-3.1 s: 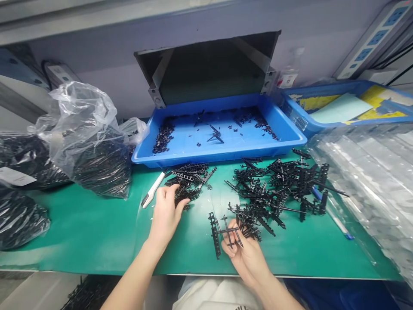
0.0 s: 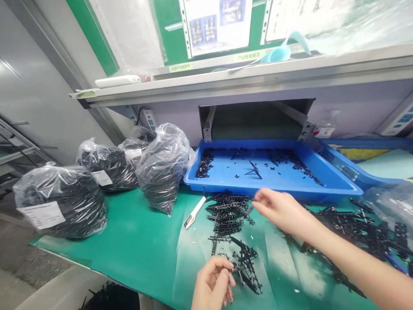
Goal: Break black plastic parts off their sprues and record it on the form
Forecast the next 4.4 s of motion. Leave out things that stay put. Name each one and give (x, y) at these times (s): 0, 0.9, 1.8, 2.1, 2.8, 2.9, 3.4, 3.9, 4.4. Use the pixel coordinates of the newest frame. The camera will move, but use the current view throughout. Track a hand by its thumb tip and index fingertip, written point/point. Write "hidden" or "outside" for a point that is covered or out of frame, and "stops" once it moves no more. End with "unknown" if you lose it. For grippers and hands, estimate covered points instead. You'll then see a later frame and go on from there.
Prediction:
black sprue with parts: (244, 263) (256, 272) (273, 272) (278, 268) (272, 275) (270, 276) (250, 262) outside (283, 293)
bunch of black plastic parts: hidden hidden (246, 259) (240, 267) (248, 269) (249, 269) (227, 257) (254, 284) (251, 272)
left hand: (229, 264)/(231, 268) (239, 264)/(239, 259) (250, 271)/(245, 263) (249, 272)/(246, 268) (260, 266)/(256, 279) (260, 269)/(260, 280) (242, 251)/(238, 264) (270, 280)/(266, 296) (273, 279)/(268, 286)
right hand: (254, 202)/(258, 204) (270, 263)/(263, 246) (293, 274)/(281, 272) (300, 271)/(285, 271) (286, 277)/(272, 276) (285, 278)/(270, 275) (301, 266)/(290, 254) outside (291, 286)/(277, 292)

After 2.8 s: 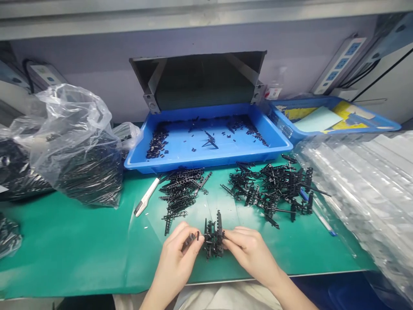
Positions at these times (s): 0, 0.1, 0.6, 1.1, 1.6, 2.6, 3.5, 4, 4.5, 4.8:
black sprue with parts: (214, 238) (212, 239) (190, 235) (209, 282) (220, 250) hidden hidden hidden hidden hidden
bunch of black plastic parts: (190, 241) (191, 241) (163, 241) (191, 255) (193, 243) (194, 244) (194, 236) (207, 241) (234, 202) (230, 213)
bunch of black sprues: hidden hidden hidden hidden hidden (263, 229) (249, 246) (253, 250) (271, 244) (276, 253)
black sprue with parts: hidden hidden hidden hidden hidden (227, 232) (236, 259) (227, 248) hidden hidden
left hand: (201, 235)/(199, 246) (201, 238)/(201, 246) (177, 231)/(179, 241) (202, 249)/(205, 259) (209, 244)/(210, 247) (209, 231)/(209, 241) (207, 233)/(205, 241) (220, 239)/(219, 247) (233, 202)/(236, 199) (237, 191)/(243, 187)
right hand: (223, 237)/(215, 237) (223, 238)/(213, 237) (238, 222)/(232, 214) (213, 272)/(207, 284) (225, 244)/(214, 252) (247, 229)/(243, 223) (234, 244)/(230, 251) (234, 243)/(233, 250) (257, 252)/(254, 243) (259, 250)/(255, 248)

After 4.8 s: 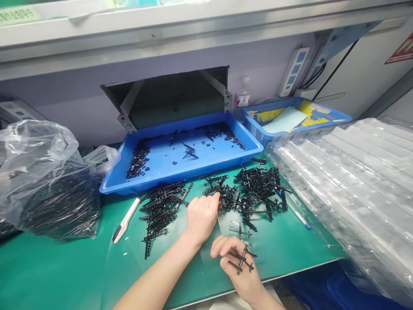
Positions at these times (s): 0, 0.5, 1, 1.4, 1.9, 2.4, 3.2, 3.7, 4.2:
bunch of black plastic parts: (202, 225) (187, 258) (174, 259) (179, 261) (185, 268) (188, 226) (202, 293) (169, 265) (174, 262)
bunch of black sprues: (242, 259) (240, 249) (233, 259) (227, 268) (226, 285) (231, 275) (236, 254) hidden hidden
black sprue with parts: hidden (203, 222) (205, 262) (206, 251) (204, 286) hidden hidden hidden hidden
black sprue with parts: hidden hidden (212, 202) (212, 202) (212, 202) (212, 202) (216, 229) hidden hidden
left hand: (210, 201)/(218, 196) (188, 236)/(197, 224) (184, 252)/(189, 256) (186, 250)/(188, 255) (193, 272)/(197, 271) (199, 224)/(200, 219) (205, 272)/(218, 261) (178, 261)/(182, 262) (180, 253)/(184, 251)
right hand: (225, 259)/(223, 258) (224, 243)/(216, 234) unknown

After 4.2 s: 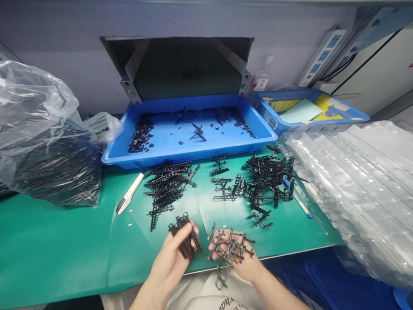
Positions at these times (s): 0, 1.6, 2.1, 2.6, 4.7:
bunch of black sprues: hidden (239, 237) (250, 241) hidden hidden
black sprue with parts: (222, 189) (222, 189) (215, 199) (213, 256) hidden
black sprue with parts: (219, 165) (219, 165) (219, 165) (219, 165) (213, 179)
left hand: (192, 228)/(193, 227) (201, 186)/(191, 170) (205, 203)/(209, 199) (199, 239)/(199, 242) (214, 178)/(208, 182)

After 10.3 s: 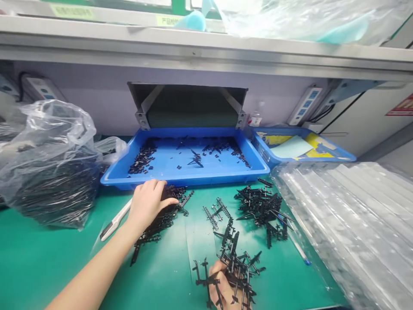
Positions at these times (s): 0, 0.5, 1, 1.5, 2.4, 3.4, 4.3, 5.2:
bunch of black sprues: (229, 280) (238, 271) (240, 276) hidden hidden hidden hidden hidden
black sprue with parts: (217, 213) (218, 209) (185, 232) (169, 252) (181, 295) (204, 297) (225, 309) (230, 299)
black sprue with parts: (228, 239) (228, 239) (228, 239) (228, 239) (228, 239) (228, 239) (198, 291) (198, 284)
bunch of black plastic parts: hidden hidden hidden hidden hidden (179, 250) (169, 259) (177, 275)
left hand: (176, 198)/(165, 184) (213, 216)/(214, 217) (169, 241)/(170, 240) (147, 262)/(150, 256) (164, 293)/(166, 294) (193, 247)/(183, 258) (187, 268)/(179, 279) (190, 272)/(186, 282)
right hand: (219, 270)/(210, 271) (228, 266)/(221, 261) (228, 269)/(223, 266) outside (178, 294)/(167, 297) (209, 303)/(191, 308) (206, 287)/(195, 281) (204, 278)/(199, 278)

